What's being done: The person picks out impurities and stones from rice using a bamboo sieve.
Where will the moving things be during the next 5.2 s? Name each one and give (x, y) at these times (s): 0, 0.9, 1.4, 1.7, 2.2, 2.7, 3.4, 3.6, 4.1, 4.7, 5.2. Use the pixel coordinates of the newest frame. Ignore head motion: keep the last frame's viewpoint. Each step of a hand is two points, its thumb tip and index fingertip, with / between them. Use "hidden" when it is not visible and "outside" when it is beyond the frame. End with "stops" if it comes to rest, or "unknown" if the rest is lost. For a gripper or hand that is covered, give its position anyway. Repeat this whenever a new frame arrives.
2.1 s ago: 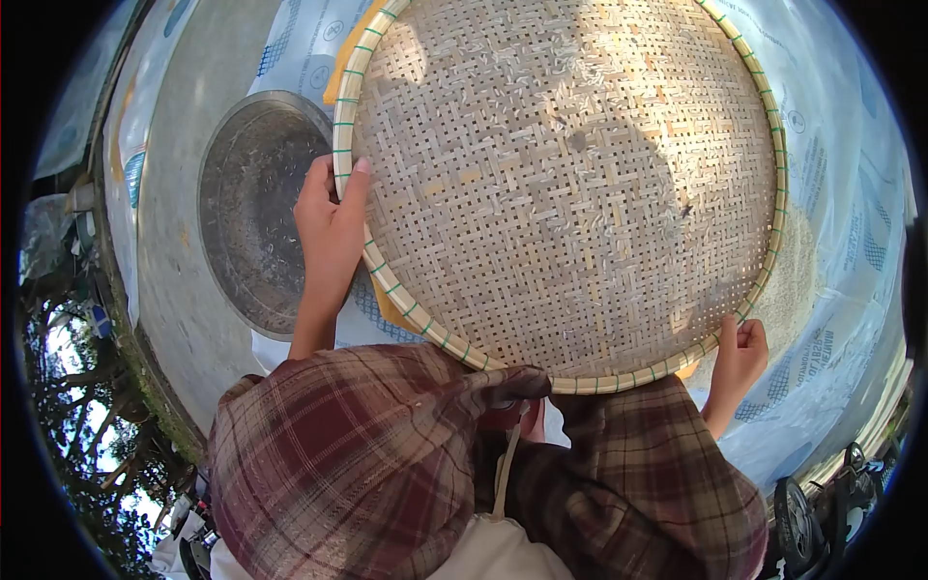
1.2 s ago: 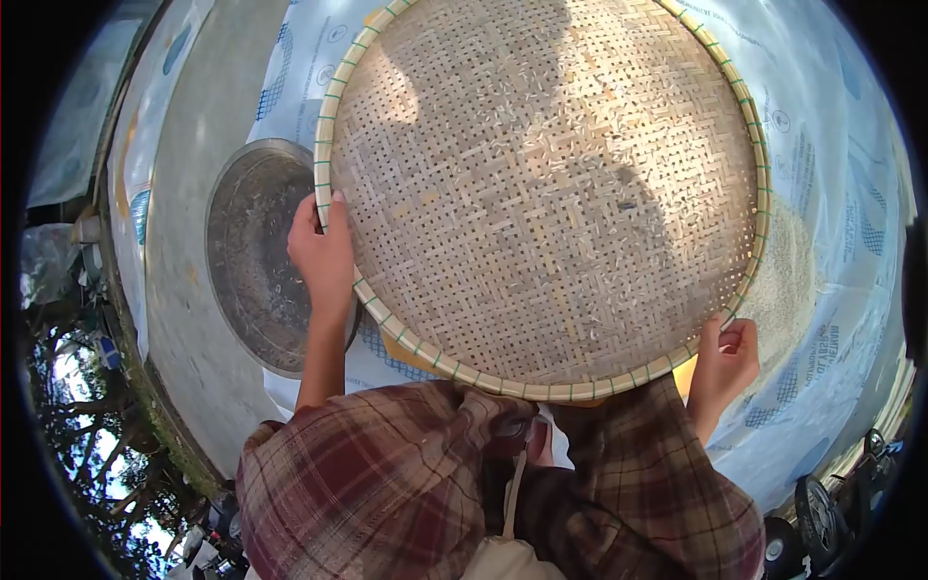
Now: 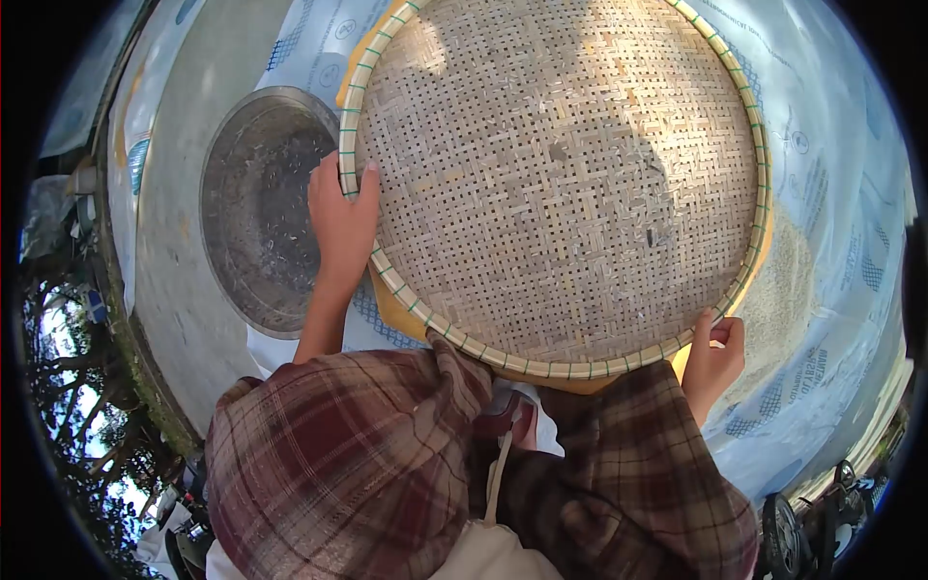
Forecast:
round woven bamboo sieve: (554, 171) (589, 142) (604, 212) (572, 179) (580, 177) (539, 165) (548, 185) (577, 193) (556, 187) (544, 142) (593, 183)
left hand: (366, 164)/(352, 161) (266, 37)/(280, 40) (355, 163)/(352, 164) (341, 161)/(340, 166) (355, 171)/(352, 170) (324, 169)/(317, 169) (346, 175)/(333, 164) (397, 191)/(378, 166) (386, 201)/(382, 159) (361, 177)/(354, 143) (402, 186)/(386, 151)
right hand: (707, 311)/(710, 332) (851, 266)/(834, 259) (746, 336)/(747, 326) (723, 328)/(724, 322) (728, 334)/(729, 329) (701, 330)/(705, 308) (718, 331)/(733, 306) (734, 331)/(745, 315) (705, 329)/(721, 311) (692, 319)/(722, 286) (741, 336)/(747, 309)

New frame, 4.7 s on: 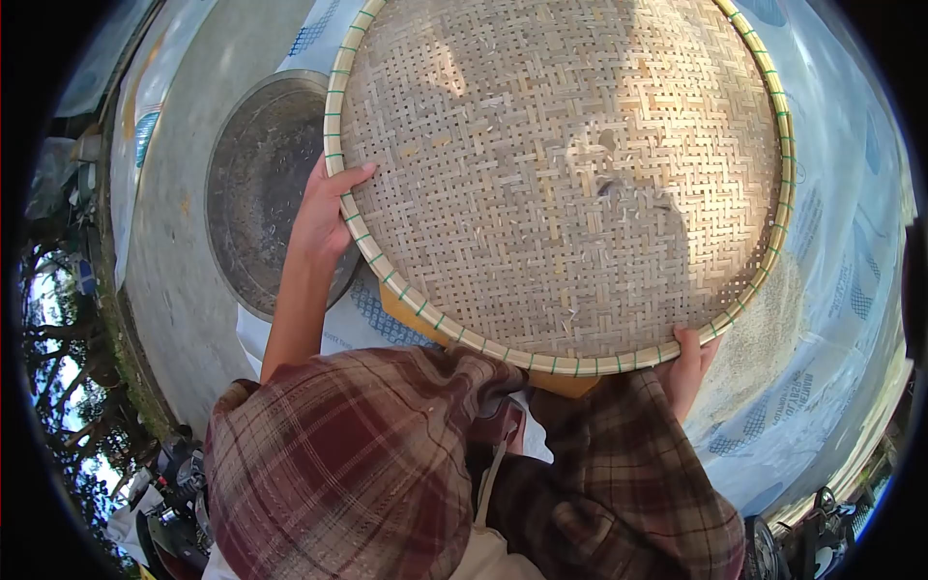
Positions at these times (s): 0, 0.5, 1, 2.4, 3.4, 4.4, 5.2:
round woven bamboo sieve: (560, 152) (599, 194) (592, 192) (576, 180) (587, 195) (589, 194) (557, 174)
left hand: (383, 166)/(378, 134) (425, 178)/(410, 145) (408, 166)/(401, 161) (366, 178)/(355, 167) (402, 201)/(386, 188) (411, 194)/(389, 178) (366, 165)/(353, 156)
right hand: (684, 330)/(713, 301) (730, 349)/(736, 325) (727, 352)/(741, 323) (687, 334)/(694, 333) (703, 342)/(707, 348) (702, 340)/(704, 354) (662, 332)/(671, 353)

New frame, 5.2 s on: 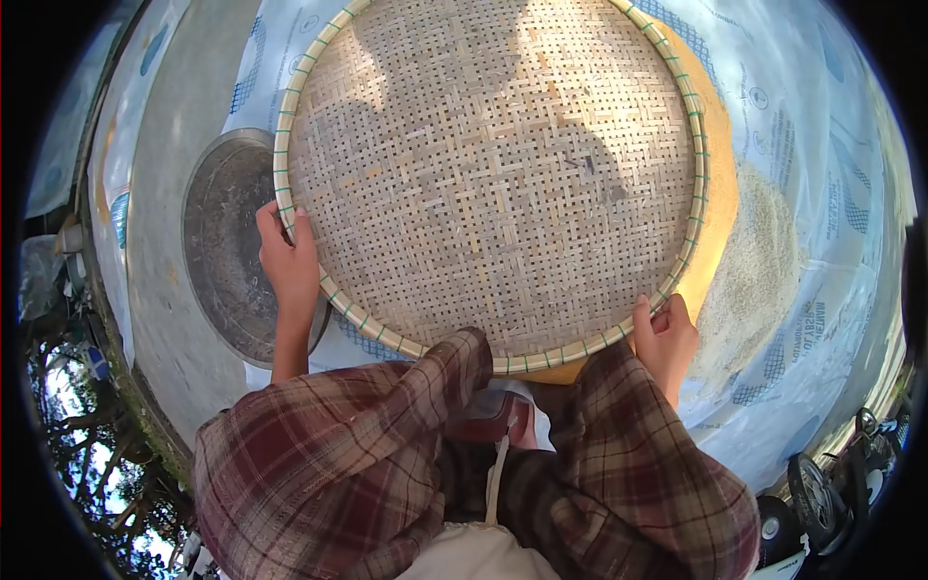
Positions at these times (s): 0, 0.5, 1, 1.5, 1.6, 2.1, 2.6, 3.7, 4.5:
round woven bamboo sieve: (492, 167) (517, 162) (526, 155) (528, 147) (528, 146) (527, 137) (527, 155) stops
left hand: (310, 209)/(297, 202) (334, 222)/(320, 217) (334, 222)/(320, 214) (330, 251)/(311, 237) (327, 266)/(309, 252) (332, 275)/(317, 262) (411, 165)/(387, 163) (791, 250)/(789, 242) (788, 274)/(782, 269)
right hand: (644, 300)/(659, 320) (677, 286)/(685, 288) (675, 284)/(681, 266) (666, 362)/(665, 366) (675, 378)/(673, 381) (685, 434)/(683, 432) (728, 411)/(727, 409) (781, 314)/(783, 306) (783, 312)/(780, 303)

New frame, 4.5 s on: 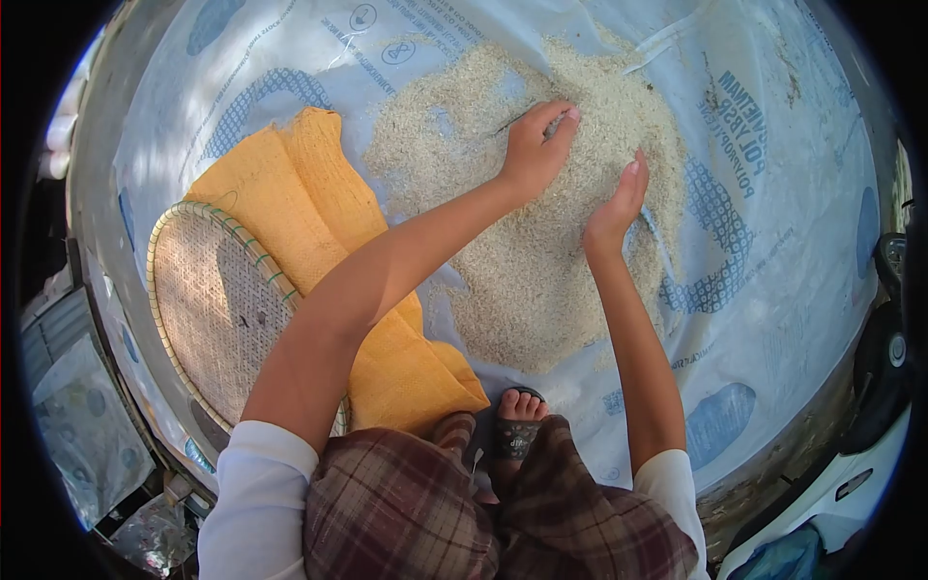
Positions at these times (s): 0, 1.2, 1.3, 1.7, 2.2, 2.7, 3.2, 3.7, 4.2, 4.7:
round woven bamboo sieve: (236, 322) (236, 322) (236, 322) (236, 322) (236, 322) (236, 322) (236, 322) (236, 322) (236, 322) (252, 349)
handful of white rice: hidden (243, 236) (204, 294) (213, 359) (217, 354) (221, 345) (216, 361) (222, 368) (228, 375) (221, 371)
left hand: (574, 114)/(573, 114) (217, 210)/(227, 170) (187, 273)/(192, 236) (189, 349)/(195, 325) (202, 330)/(194, 315) (260, 336)/(234, 309) (225, 353)/(203, 336) unknown
right hand: (630, 163)/(633, 146) (244, 169)/(221, 157) (197, 233)/(187, 218) (178, 331)/(184, 286) (215, 346)/(206, 299) (247, 339)/(230, 298) unknown

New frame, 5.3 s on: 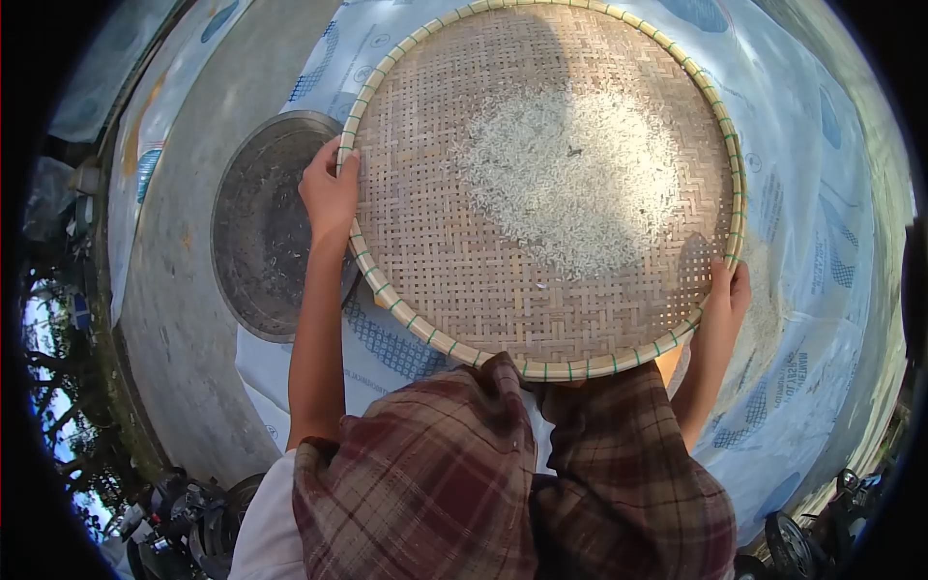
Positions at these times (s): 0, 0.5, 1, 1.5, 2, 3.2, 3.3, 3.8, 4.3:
round woven bamboo sieve: (539, 186) (541, 176) (507, 169) (563, 193) (539, 180) (552, 178) stops
handful of white rice: (574, 177) (566, 181) (527, 175) (569, 195) (560, 184) (569, 178) stops
left hand: (359, 153)/(348, 142) (352, 151)/(339, 133) (347, 149)/(333, 134) (387, 153)/(374, 134) (374, 139)/(363, 125) (444, 110)/(435, 109) (535, 86)/(527, 82) (549, 137)/(544, 130) (554, 133)/(549, 131)
right hand: (723, 255)/(717, 270) (709, 251)/(705, 264) (680, 245)/(679, 264) (728, 261)/(722, 269) (707, 257)/(703, 270) (648, 209)/(646, 170) (621, 156)/(620, 122) (660, 170)/(667, 151) (651, 176)/(659, 152)

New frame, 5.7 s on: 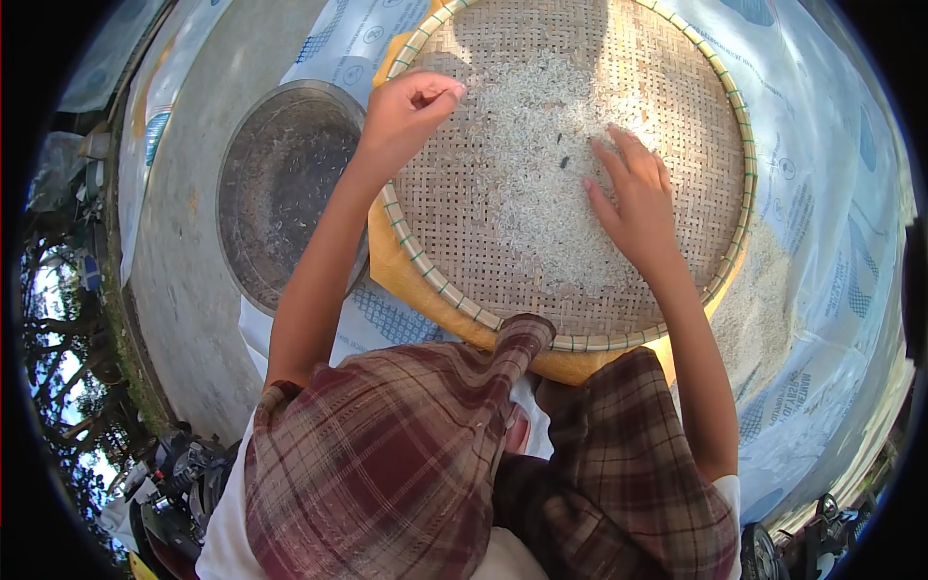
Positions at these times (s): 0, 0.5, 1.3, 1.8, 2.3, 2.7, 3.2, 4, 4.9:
left hand: (455, 98)/(456, 95) (316, 178)/(309, 159) (576, 130)/(577, 120) (593, 121)/(591, 113) (596, 121)/(592, 112) (623, 110)/(620, 108) (640, 146)/(643, 143) (544, 106)/(551, 114) (527, 65)/(527, 50)
right hand: (593, 181)/(599, 143) (614, 189)/(625, 155) (592, 175)/(597, 131) (595, 180)/(607, 142) (632, 165)/(649, 132) (652, 182)/(660, 161) (655, 187)/(668, 157) (637, 179)/(644, 140) (623, 185)/(630, 153)

